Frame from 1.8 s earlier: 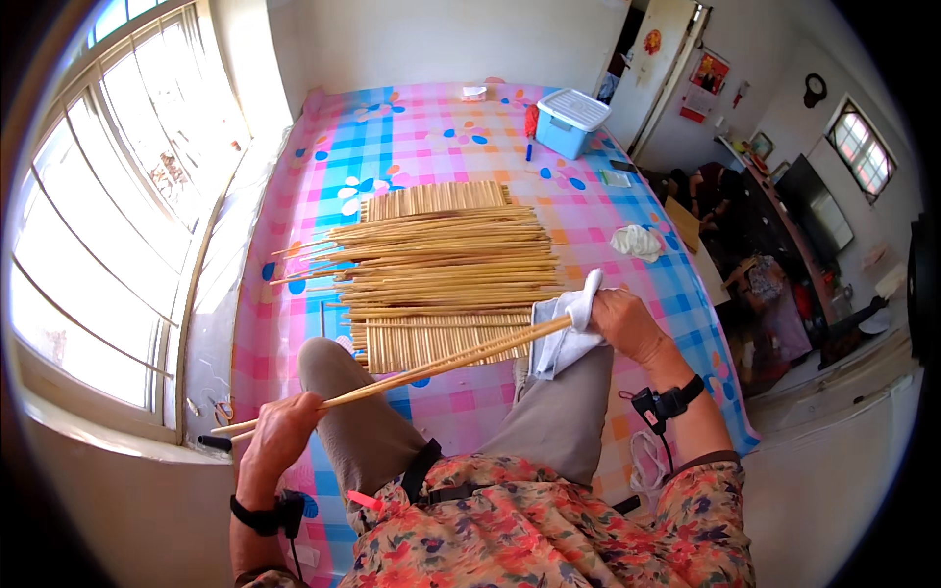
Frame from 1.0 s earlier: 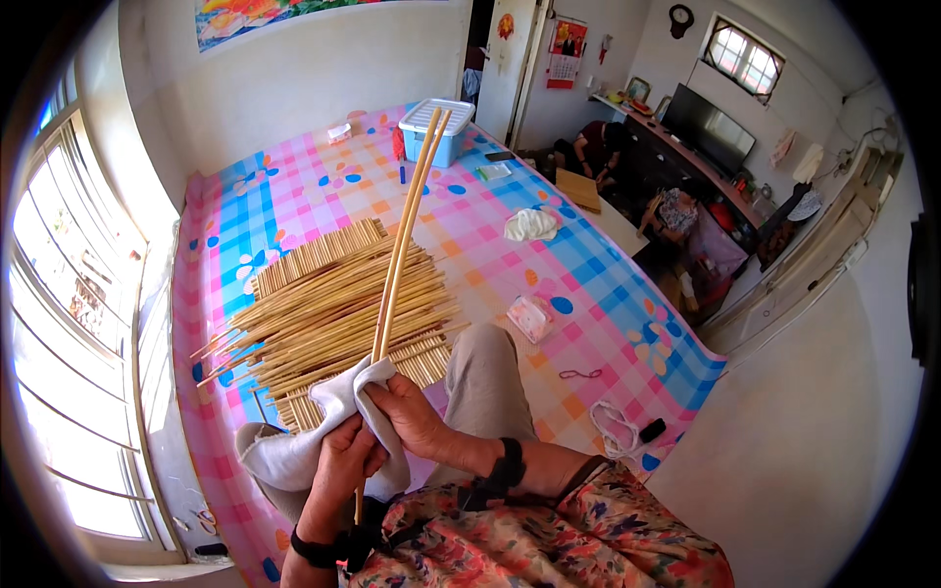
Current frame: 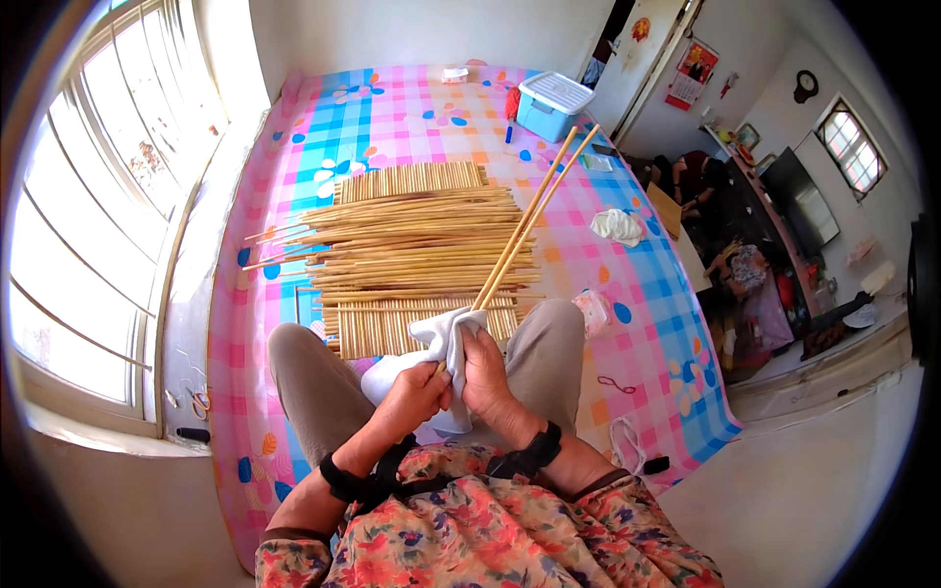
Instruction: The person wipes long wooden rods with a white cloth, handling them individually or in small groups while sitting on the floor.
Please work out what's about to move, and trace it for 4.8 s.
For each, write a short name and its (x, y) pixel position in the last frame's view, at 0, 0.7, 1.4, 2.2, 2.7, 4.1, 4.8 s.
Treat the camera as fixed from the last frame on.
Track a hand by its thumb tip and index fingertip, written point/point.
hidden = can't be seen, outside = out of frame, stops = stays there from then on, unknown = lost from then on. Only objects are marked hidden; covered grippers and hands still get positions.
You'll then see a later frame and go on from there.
white wiping cloth: (429, 365) (560, 294) (498, 317) (436, 329) (424, 344) (562, 307) (463, 330)
pair of long wooden rods: (497, 276) (473, 363) (479, 246) (493, 263) (498, 263) (397, 260) (507, 298)
left hand: (447, 374)/(446, 393) (348, 461)/(350, 458) (396, 365)/(401, 355) (427, 375)/(429, 389) (427, 365)/(428, 371) (348, 383)/(352, 381) (430, 388)/(427, 388)
right hand: (464, 325)/(448, 326) (618, 248)/(605, 238) (543, 290)/(513, 277) (465, 307)/(446, 303) (445, 320)/(430, 322) (606, 279)/(582, 268) (530, 271)/(515, 266)

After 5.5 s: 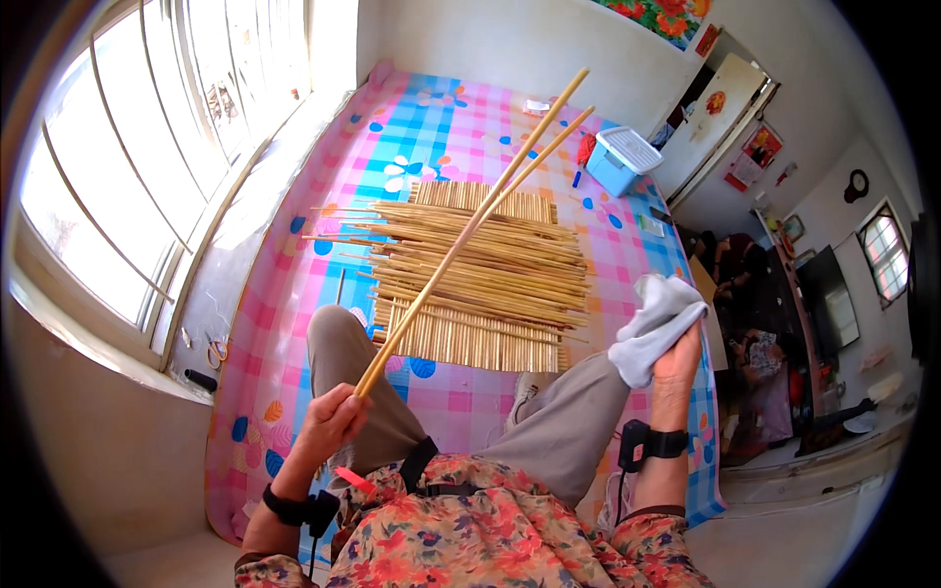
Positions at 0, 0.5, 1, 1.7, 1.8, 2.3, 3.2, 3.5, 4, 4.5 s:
white wiping cloth: (654, 326) (564, 309) (618, 326) (611, 372) (612, 372) (642, 329) (623, 334) (621, 349) (611, 358) (600, 361)
pair of long wooden rods: (459, 247) (624, 299) (512, 274) (482, 398) (478, 394) (435, 173) (439, 391) (261, 326) (309, 367) (322, 367)
left hand: (360, 398)/(369, 411) (481, 404)/(483, 394) (417, 366)/(423, 332) (339, 410)/(332, 408) (324, 408)/(317, 407) (372, 342)/(381, 344) (340, 425)/(333, 420) (257, 425)/(255, 429) (306, 432)/(302, 439) (314, 445)/(304, 442)
right hand: (702, 303)/(682, 285) (665, 269)/(649, 249) (587, 308)/(601, 305) (614, 383)/(617, 381) (622, 377)/(625, 375) (689, 321)/(667, 303) (692, 293)/(673, 277) (666, 312)/(662, 308) (644, 336)/(648, 322) (634, 337)/(638, 329)

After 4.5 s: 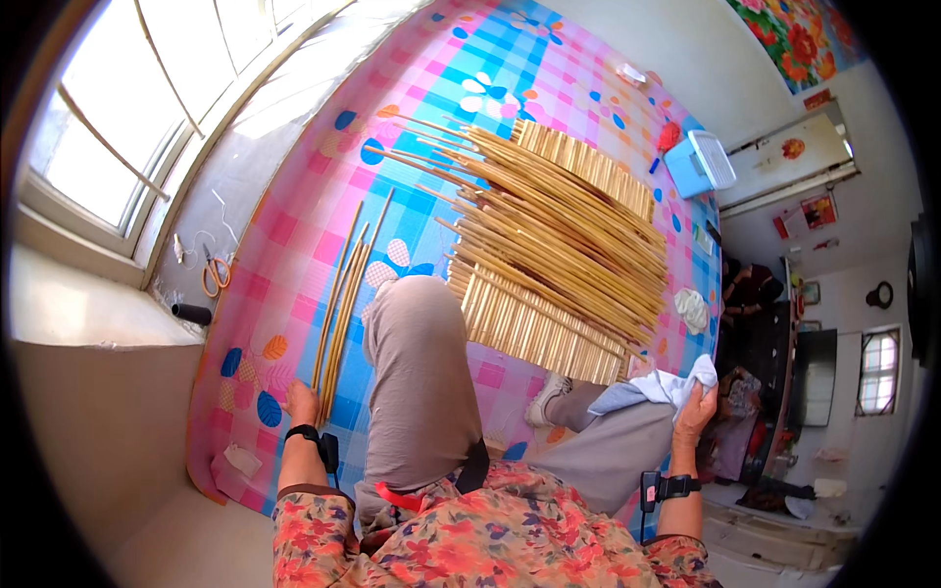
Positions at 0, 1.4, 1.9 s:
white wiping cloth: (659, 388) (677, 398) (674, 398)
left hand: (313, 389)/(301, 384) (519, 300)/(529, 287) (508, 298)/(510, 293)
right hand: (700, 380)/(703, 371) (701, 401)/(704, 396) (698, 399)/(703, 393)

